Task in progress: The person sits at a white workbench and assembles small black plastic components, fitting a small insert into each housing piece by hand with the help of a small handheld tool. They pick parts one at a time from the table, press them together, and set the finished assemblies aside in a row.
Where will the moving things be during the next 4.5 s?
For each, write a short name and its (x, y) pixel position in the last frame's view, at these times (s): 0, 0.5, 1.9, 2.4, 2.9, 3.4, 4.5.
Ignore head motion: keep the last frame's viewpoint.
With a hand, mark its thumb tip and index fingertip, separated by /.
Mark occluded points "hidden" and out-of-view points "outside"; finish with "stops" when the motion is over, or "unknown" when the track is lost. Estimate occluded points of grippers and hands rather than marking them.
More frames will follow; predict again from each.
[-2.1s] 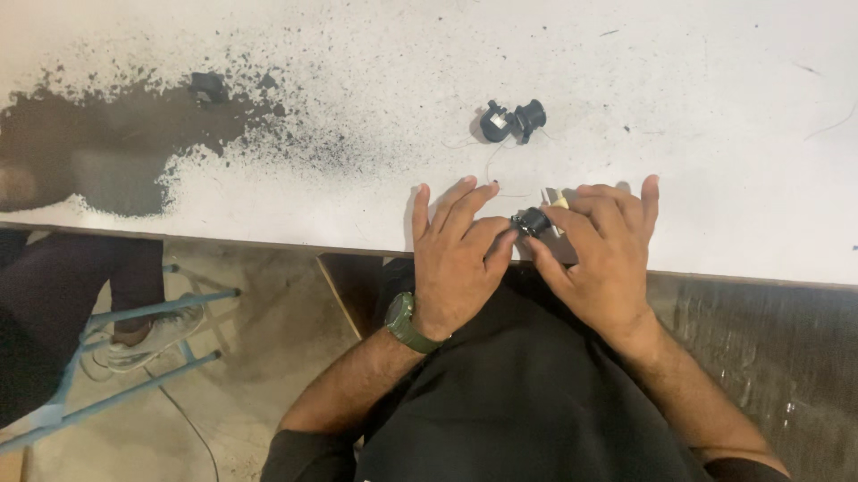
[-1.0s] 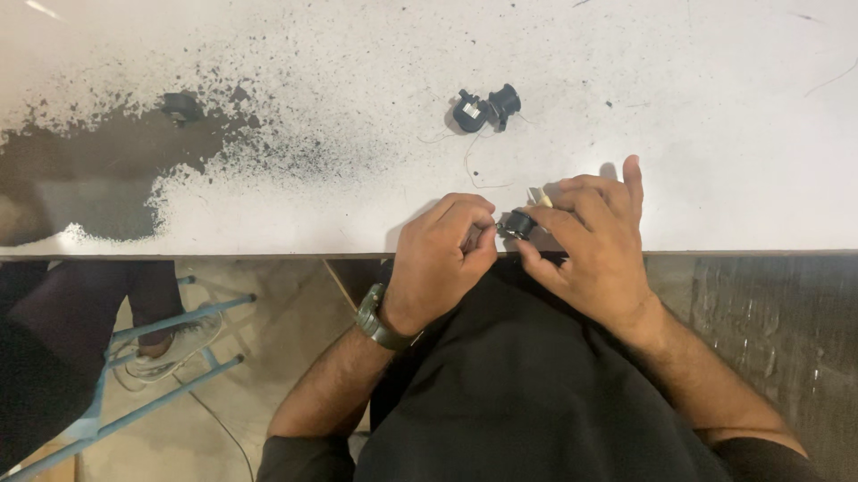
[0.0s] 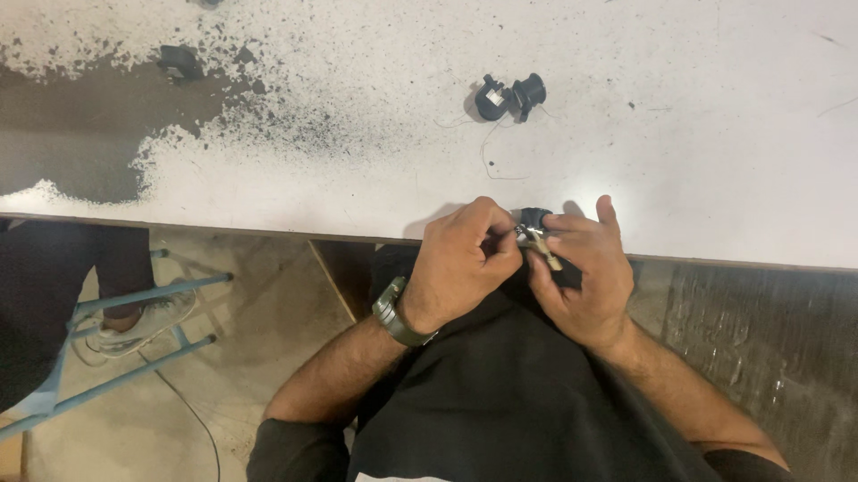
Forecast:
small knife with yellow taped handle: (544, 250) (547, 253) (559, 193) (546, 245) (549, 250) (548, 253) (559, 189)
black plastic bobbin: (532, 222) (533, 223) (656, 127) stops
black plastic bobbin: (492, 99) (492, 99) (533, 212) stops
left hand: (511, 238)/(502, 229) (511, 240)/(503, 231) (512, 227)/(524, 209) (513, 234)/(508, 219) (509, 232)/(511, 230) (508, 229)/(507, 226) (496, 218)/(496, 198)
right hand: (535, 251)/(552, 243) (539, 247)/(547, 247) (527, 234)/(544, 201) (540, 248)/(548, 234) (537, 241)/(544, 234) (536, 244)/(543, 238) (530, 231)/(544, 198)

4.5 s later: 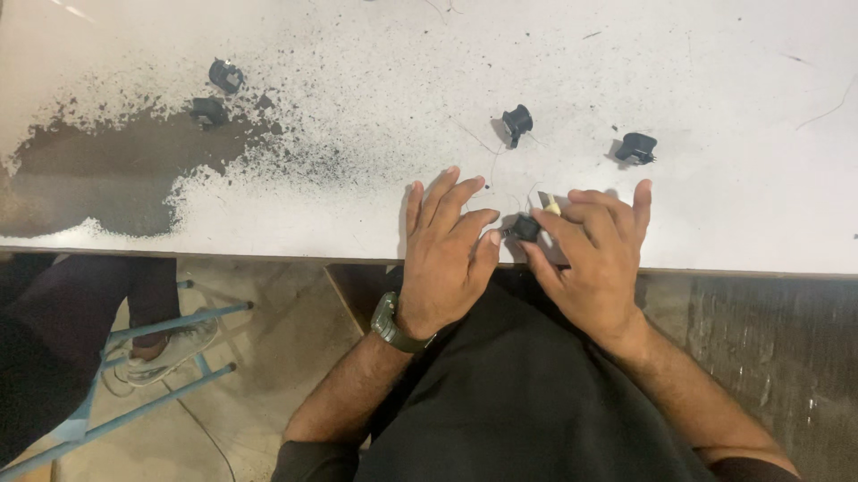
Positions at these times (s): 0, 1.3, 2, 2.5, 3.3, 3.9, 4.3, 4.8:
small knife with yellow taped handle: (552, 208) (545, 225) (557, 226) (555, 272) (642, 211) (548, 195) (538, 200) (535, 201)
black plastic bobbin: (524, 228) (521, 243) (525, 243) (532, 241) (654, 180) stops
black plastic bobbin: (516, 123) (516, 123) (516, 123) (516, 123) (516, 123) (512, 215) (508, 222) (521, 225)
left hand: (493, 237)/(493, 219) (497, 258)/(500, 250) (504, 250)/(494, 245) (518, 253)/(505, 246) (493, 144)/(514, 92) (509, 236)/(509, 192) (506, 245)/(500, 196) (498, 243)/(510, 221)
right hand: (528, 249)/(538, 217) (517, 261)/(533, 238) (533, 264)/(543, 238) (543, 263)/(552, 258) (629, 217)/(637, 209) (525, 246)/(537, 204) (524, 245)/(528, 209) (516, 247)/(525, 212)

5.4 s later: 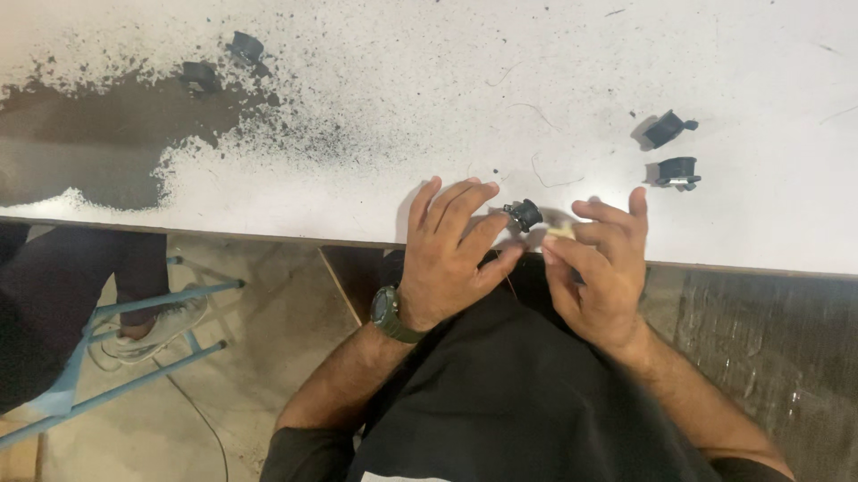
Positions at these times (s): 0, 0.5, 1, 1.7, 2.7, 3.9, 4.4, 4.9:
small knife with yellow taped handle: (559, 232) (542, 252) (543, 253) (538, 248) (550, 199) (549, 254) (569, 246) (536, 247)
black plastic bobbin: (524, 214) (524, 215) (526, 215) (523, 215) (519, 217) (528, 222) (547, 208) (603, 143)
left hand: (515, 244)/(503, 219) (507, 235)/(509, 223) (512, 231)/(511, 223) (508, 233)/(512, 222) (488, 232)/(489, 219) (509, 232)/(500, 226) (519, 229)/(513, 221) (485, 283)/(481, 277)
right hand: (545, 245)/(553, 238) (530, 246)/(539, 237) (531, 245)/(536, 241) (536, 240)/(536, 242) (519, 237)/(535, 206) (536, 248)/(544, 239) (561, 227)/(563, 223) (650, 107)/(634, 94)

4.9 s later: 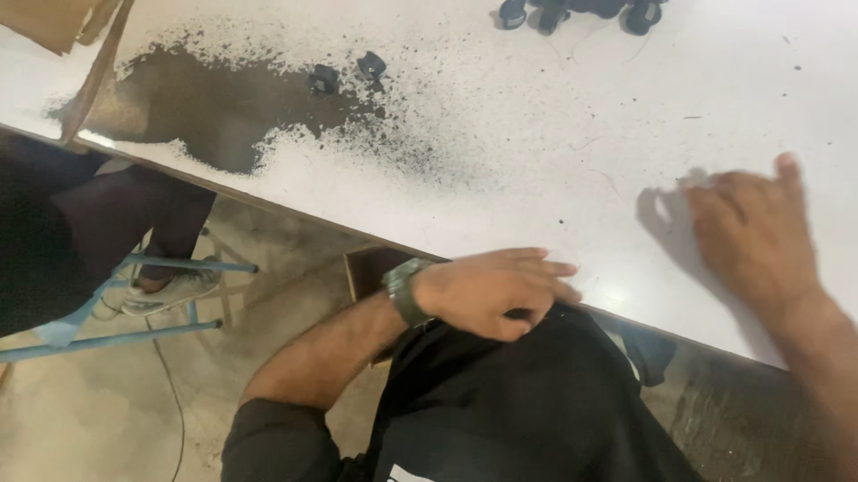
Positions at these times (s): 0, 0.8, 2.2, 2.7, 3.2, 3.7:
small knife with yellow taped handle: (580, 304) (531, 291) (629, 264) (624, 237) (597, 237) (615, 256)
black plastic bobbin: (659, 228) (776, 146) stops
black plastic bobbin: (371, 66) hidden (589, 229) (606, 224) stops
black plastic bobbin: (323, 79) hidden hidden (555, 207) (565, 258) (582, 266)
left hand: (522, 326)/(520, 320) outside (567, 243)/(553, 223) (560, 266)/(560, 238) (562, 269)/(555, 244) (542, 281)/(535, 265)
right hand: (703, 208)/(692, 194) (523, 303)/(514, 274) (623, 292)/(614, 272) (578, 272)/(604, 243) (577, 278)/(580, 246) (573, 285)/(602, 263)

